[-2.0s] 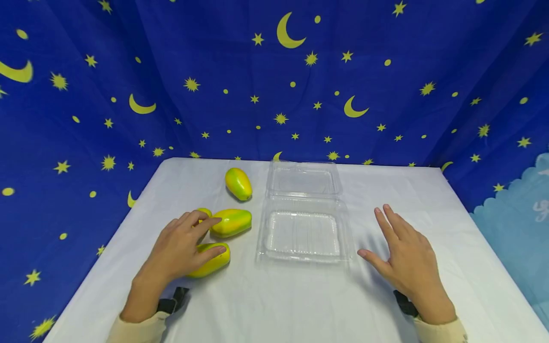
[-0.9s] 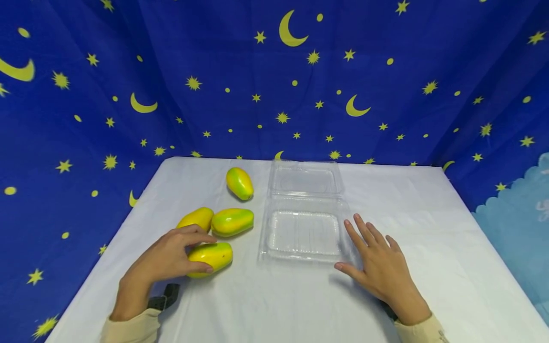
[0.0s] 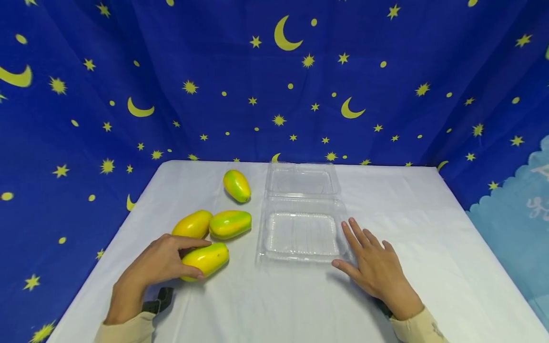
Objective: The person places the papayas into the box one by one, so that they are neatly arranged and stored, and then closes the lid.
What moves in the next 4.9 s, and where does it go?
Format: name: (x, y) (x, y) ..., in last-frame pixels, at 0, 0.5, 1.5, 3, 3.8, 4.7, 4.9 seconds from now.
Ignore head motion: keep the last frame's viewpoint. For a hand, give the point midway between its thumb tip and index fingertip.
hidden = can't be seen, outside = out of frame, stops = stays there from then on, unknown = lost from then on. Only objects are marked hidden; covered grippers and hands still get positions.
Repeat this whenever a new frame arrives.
yellow-green papaya: (205, 261) (204, 261) (214, 234) (305, 214) (317, 229) (321, 240) (322, 240)
left hand: (206, 260) (204, 260) (211, 234) (303, 213) (316, 226) (320, 238) (321, 238)

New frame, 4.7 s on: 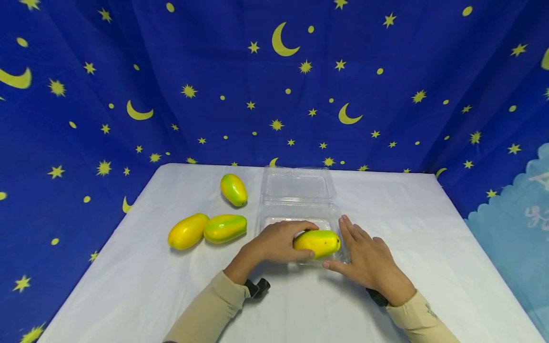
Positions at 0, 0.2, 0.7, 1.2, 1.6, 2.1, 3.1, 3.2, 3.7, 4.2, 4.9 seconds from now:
left hand: (315, 243) (316, 244) (319, 244) (319, 244) (319, 242) (315, 232) (282, 206) (276, 205) (243, 203) (209, 202) (190, 211)

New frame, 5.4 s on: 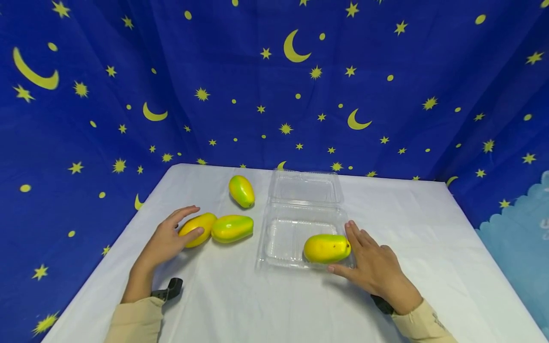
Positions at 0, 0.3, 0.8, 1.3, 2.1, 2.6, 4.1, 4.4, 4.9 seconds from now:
mostly yellow papaya: (197, 230) (197, 230) (197, 229) (194, 230) (192, 231) (191, 225) (246, 187) (260, 184) (291, 183)
left hand: (199, 218) (201, 225) (202, 227) (196, 226) (194, 226) (193, 221) (243, 186) (257, 184) (287, 184)

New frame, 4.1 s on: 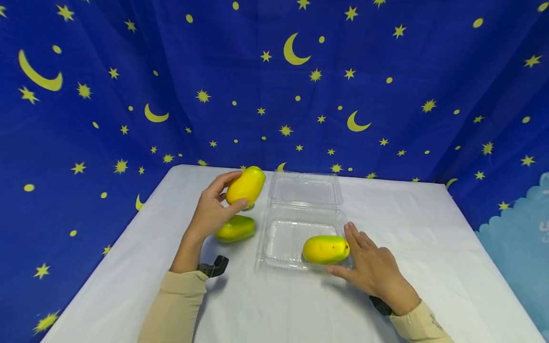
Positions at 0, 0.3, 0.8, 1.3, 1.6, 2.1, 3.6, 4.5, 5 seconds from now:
mostly yellow papaya: (245, 188) (260, 185) (290, 185) (310, 200) (318, 206) (321, 213) (323, 224) stops
left hand: (243, 186) (257, 184) (286, 185) (309, 200) (317, 206) (320, 212) (314, 221) (313, 217) (309, 207)

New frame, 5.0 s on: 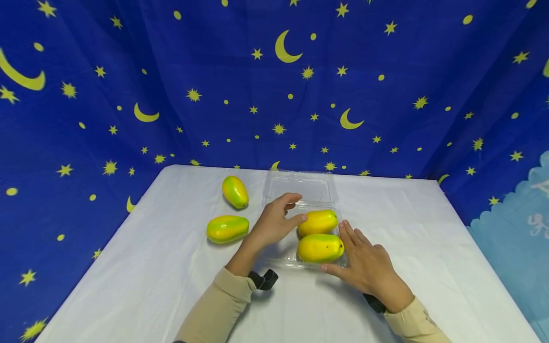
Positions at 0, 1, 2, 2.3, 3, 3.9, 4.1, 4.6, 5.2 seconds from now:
green-striped yellow papaya: (227, 230) (227, 230) (227, 230) (227, 230) (227, 229) (229, 217) (230, 211) (237, 196) (256, 186)
left hand: (302, 206) (252, 184) (227, 212) (225, 216) (229, 224) (229, 213) (230, 206) (236, 192) (253, 183)

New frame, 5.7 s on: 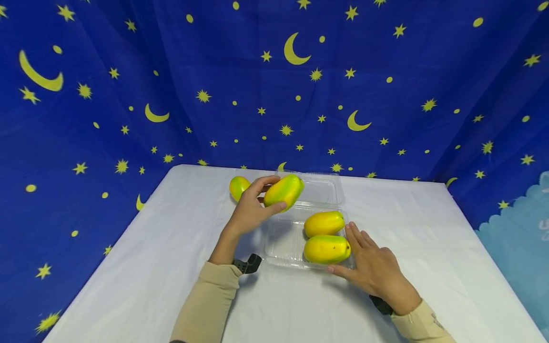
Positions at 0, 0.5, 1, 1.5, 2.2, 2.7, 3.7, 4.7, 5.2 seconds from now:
green-striped yellow papaya: (283, 193) (289, 204) (289, 212) (290, 214) (291, 218) stops
left hand: (281, 191) (289, 204) (290, 212) (290, 214) (291, 217) (290, 218) (272, 189) (247, 178) (247, 190)

